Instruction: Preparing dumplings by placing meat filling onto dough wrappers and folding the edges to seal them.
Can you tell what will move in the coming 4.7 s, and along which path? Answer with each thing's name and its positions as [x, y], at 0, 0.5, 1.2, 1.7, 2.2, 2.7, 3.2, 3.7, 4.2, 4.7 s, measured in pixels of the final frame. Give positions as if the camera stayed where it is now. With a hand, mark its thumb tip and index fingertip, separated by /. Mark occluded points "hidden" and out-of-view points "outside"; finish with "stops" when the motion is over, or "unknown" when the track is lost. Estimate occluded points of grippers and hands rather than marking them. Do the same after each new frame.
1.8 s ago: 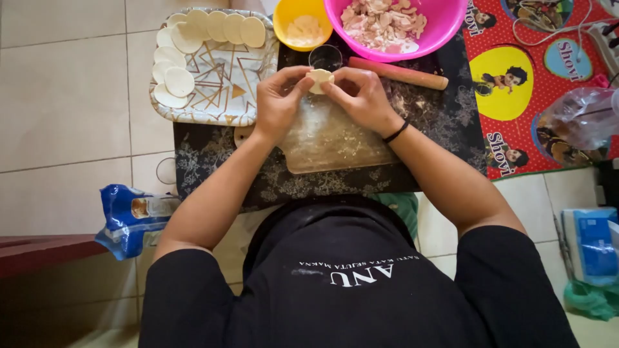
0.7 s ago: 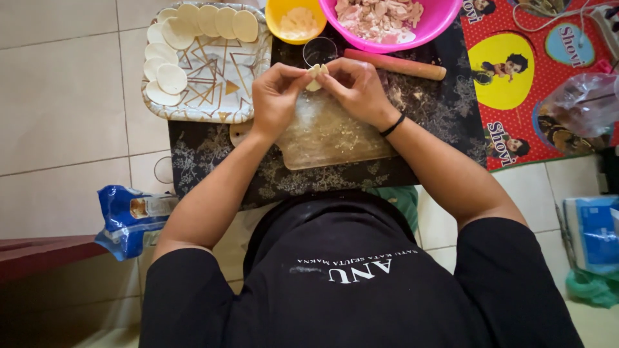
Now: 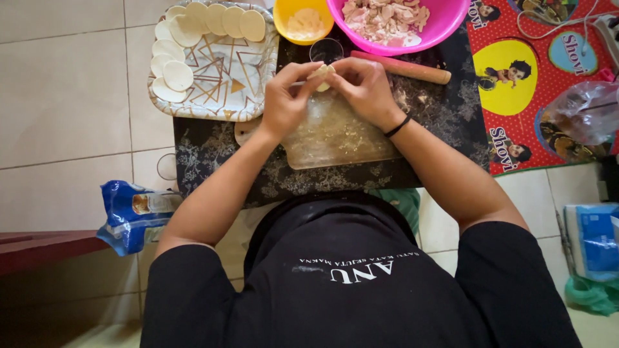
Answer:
right hand: [326, 79]/[324, 72] [321, 88]/[319, 68] [323, 83]/[326, 82] [319, 91]/[318, 81] [320, 92]/[328, 97] [325, 94]/[318, 81] [320, 90]/[325, 94] [318, 96]/[318, 94] [321, 93]/[322, 96] [323, 84]/[322, 84]

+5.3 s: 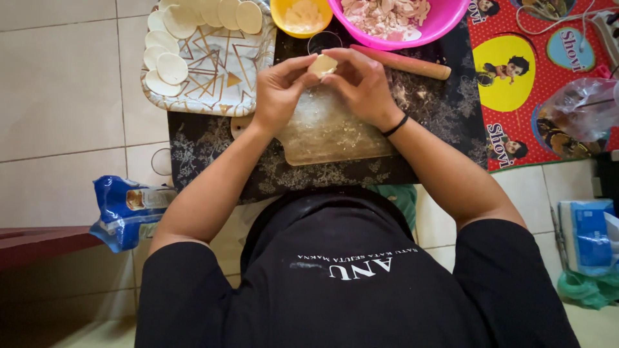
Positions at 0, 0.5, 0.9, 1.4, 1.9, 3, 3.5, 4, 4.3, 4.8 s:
small pale dough dumpling wrapper: [322, 66] [319, 71] [321, 76] [324, 67] [325, 71] [327, 81] [328, 81] [330, 88] [325, 80] [325, 84]
left hand: [317, 80]/[315, 55] [318, 77]/[318, 63] [318, 80]/[321, 70] [318, 79]/[320, 59] [319, 79]/[318, 66] [327, 87]/[323, 82] [327, 90]/[325, 76] [334, 97]/[331, 76] [332, 87]/[327, 69] [329, 89]/[329, 80]
right hand: [323, 80]/[322, 50] [321, 79]/[319, 69] [321, 84]/[323, 83] [325, 72]/[322, 63] [326, 74]/[325, 66] [329, 84]/[330, 81] [333, 82]/[327, 73] [333, 88]/[329, 81] [332, 79]/[323, 69] [326, 90]/[324, 83]

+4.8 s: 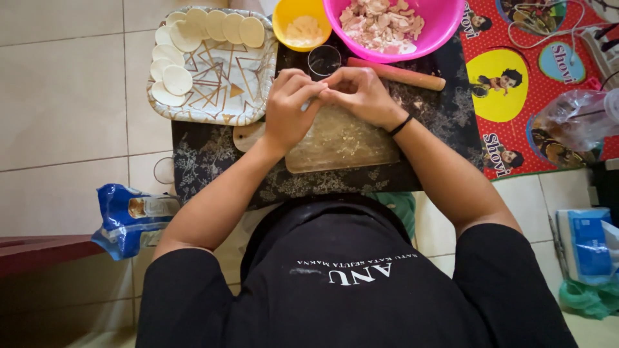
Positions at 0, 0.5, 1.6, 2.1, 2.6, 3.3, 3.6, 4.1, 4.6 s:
left hand: [325, 95]/[325, 86] [326, 93]/[321, 95] [334, 98]/[330, 70] [332, 101]/[325, 77] [325, 93]/[321, 79] [325, 86]/[320, 93] [328, 91]/[329, 83] [330, 92]/[331, 73] [332, 96]/[333, 87]
right hand: [322, 96]/[320, 89] [322, 98]/[316, 95] [321, 102]/[319, 99] [326, 88]/[317, 87] [321, 98]/[316, 60] [321, 100]/[316, 91] [325, 92]/[319, 87] [328, 88]/[324, 79] [326, 94]/[320, 86]

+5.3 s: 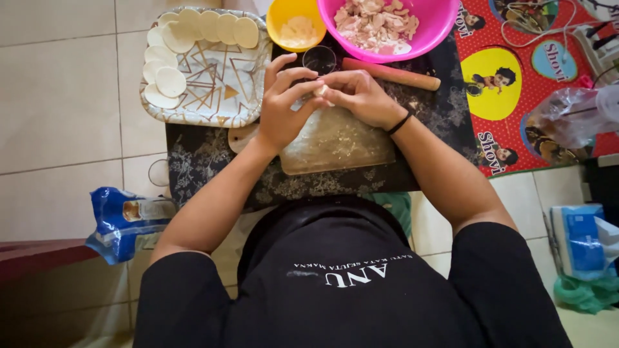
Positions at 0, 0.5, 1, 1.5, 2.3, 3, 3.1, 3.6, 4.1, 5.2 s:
right hand: [326, 95]/[316, 88] [321, 100]/[315, 93] [324, 89]/[317, 57] [323, 92]/[311, 65] [322, 99]/[314, 88] [320, 98]/[321, 99] [321, 94]/[320, 97] [324, 99]/[317, 92] stops

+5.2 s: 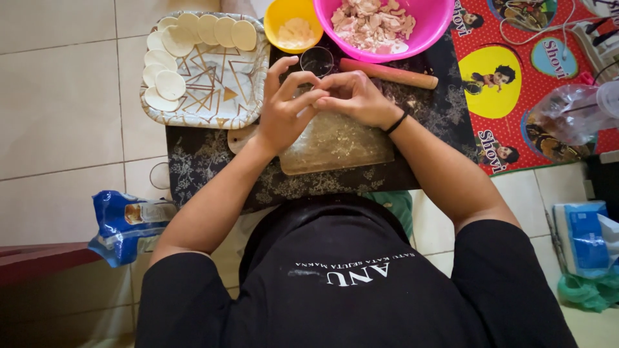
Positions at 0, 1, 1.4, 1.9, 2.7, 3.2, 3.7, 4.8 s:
left hand: [325, 99]/[326, 95] [321, 97]/[323, 93] [323, 97]/[328, 91] [328, 103]/[320, 88] [325, 100]/[323, 90] [322, 95]/[322, 82] [318, 92]/[320, 86] [324, 96]/[325, 90]
right hand: [318, 104]/[314, 97] [320, 104]/[312, 91] [319, 102]/[310, 84] [324, 94]/[311, 74] [323, 96]/[309, 71] [317, 97]/[312, 85] [319, 95]/[316, 93] [322, 104]/[316, 94]

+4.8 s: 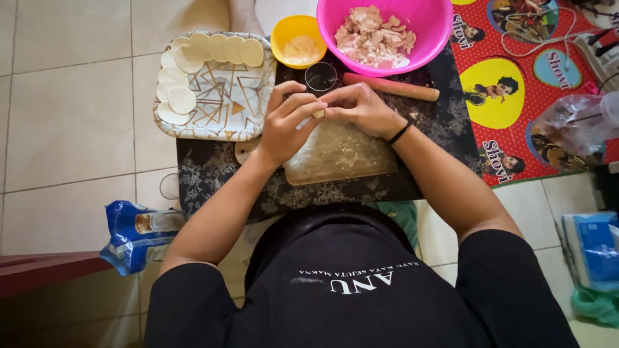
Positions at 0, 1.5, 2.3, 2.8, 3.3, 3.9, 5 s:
small pale dough dumpling wrapper: [319, 112] [323, 103] [325, 111] [311, 99] [315, 98] [318, 108] hidden
left hand: [326, 109]/[327, 103] [327, 110]/[325, 94] [328, 110]/[323, 107] [311, 94]/[310, 86] [316, 108]/[313, 91] [325, 114]/[316, 111] [322, 104]/[322, 96]
right hand: [325, 116]/[319, 106] [329, 98]/[336, 115] [325, 104]/[325, 118] [312, 113]/[313, 106] [323, 101]/[314, 92] [323, 108]/[319, 106] [322, 104]/[317, 96]

